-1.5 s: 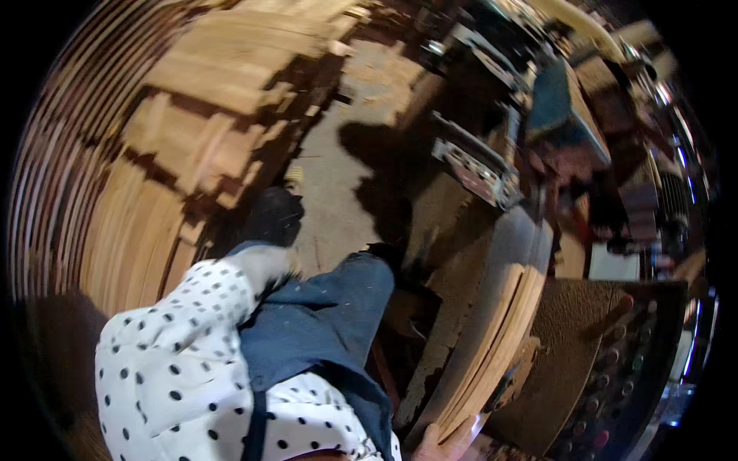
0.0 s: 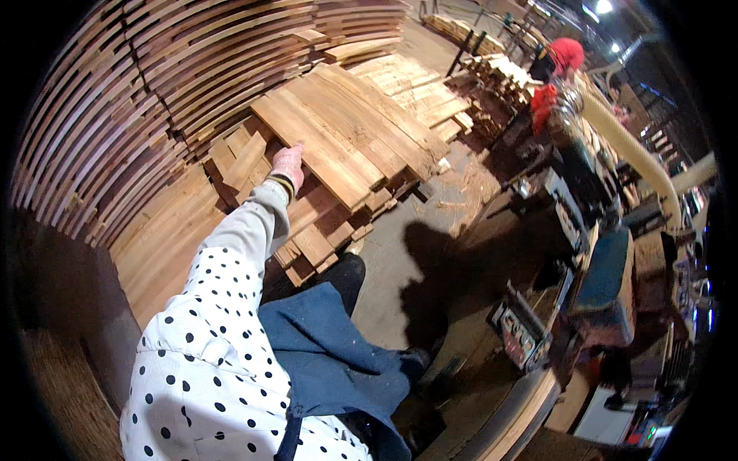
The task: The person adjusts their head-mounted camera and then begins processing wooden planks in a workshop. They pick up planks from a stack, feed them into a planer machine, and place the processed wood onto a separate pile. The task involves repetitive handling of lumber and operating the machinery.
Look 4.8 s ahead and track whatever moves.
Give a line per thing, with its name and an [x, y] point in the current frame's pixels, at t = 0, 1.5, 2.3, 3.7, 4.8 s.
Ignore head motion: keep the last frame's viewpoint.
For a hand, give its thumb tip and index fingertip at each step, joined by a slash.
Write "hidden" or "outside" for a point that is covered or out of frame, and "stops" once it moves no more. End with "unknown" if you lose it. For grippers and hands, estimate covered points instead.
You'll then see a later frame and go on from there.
pair of curved wooden planks: [314, 150] [489, 459] [529, 414] hidden hidden
pair of light wooden planks: [352, 124] [352, 124] [355, 120] [507, 441] [505, 440]
pair of narrow wooden planks: [386, 109] [386, 109] [386, 109] [378, 106] [294, 128]
left hand: [301, 139]/[296, 146] [347, 103]/[326, 105] [361, 110]/[351, 115] [405, 116]/[412, 108] [284, 144]/[272, 127]

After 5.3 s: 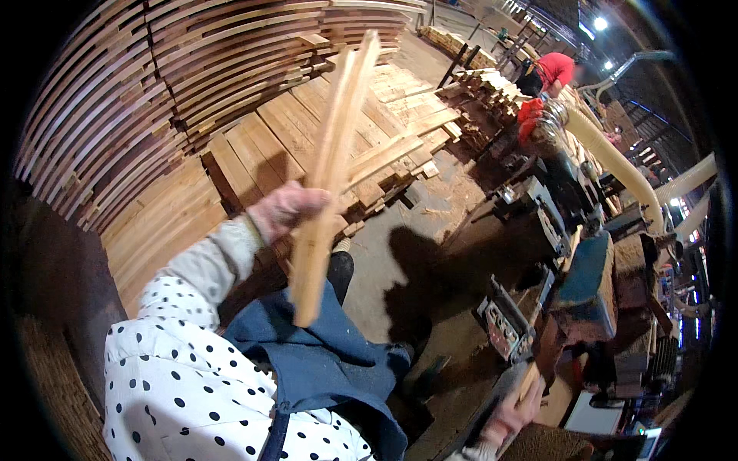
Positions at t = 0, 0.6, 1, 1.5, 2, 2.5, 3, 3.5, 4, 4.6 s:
pair of narrow wooden planks: [329, 179] [519, 396] [491, 456] [591, 384] outside [516, 412] [532, 401] hidden hidden hidden
long pale wooden plank: [360, 168] [360, 168] [360, 168] [362, 159] [364, 163] [370, 225] [515, 398] [494, 429] [524, 377] hidden
curved light wooden plank: hidden hidden hidden hidden hidden hidden [256, 212] [256, 212] [244, 202] [239, 211]
left hand: [324, 198]/[336, 195] [505, 389]/[515, 383] [439, 291]/[440, 259] [333, 196]/[323, 163] [330, 195]/[324, 163] [365, 200]/[371, 211] [478, 399]/[490, 384] [299, 201]/[293, 190] [235, 199]/[236, 202] [226, 209]/[232, 210]
right hand: [514, 384]/[532, 373] outside outside [501, 428]/[534, 433] outside [477, 437]/[493, 429] [417, 457]/[456, 452] outside [483, 311]/[490, 287] [419, 166]/[428, 158]

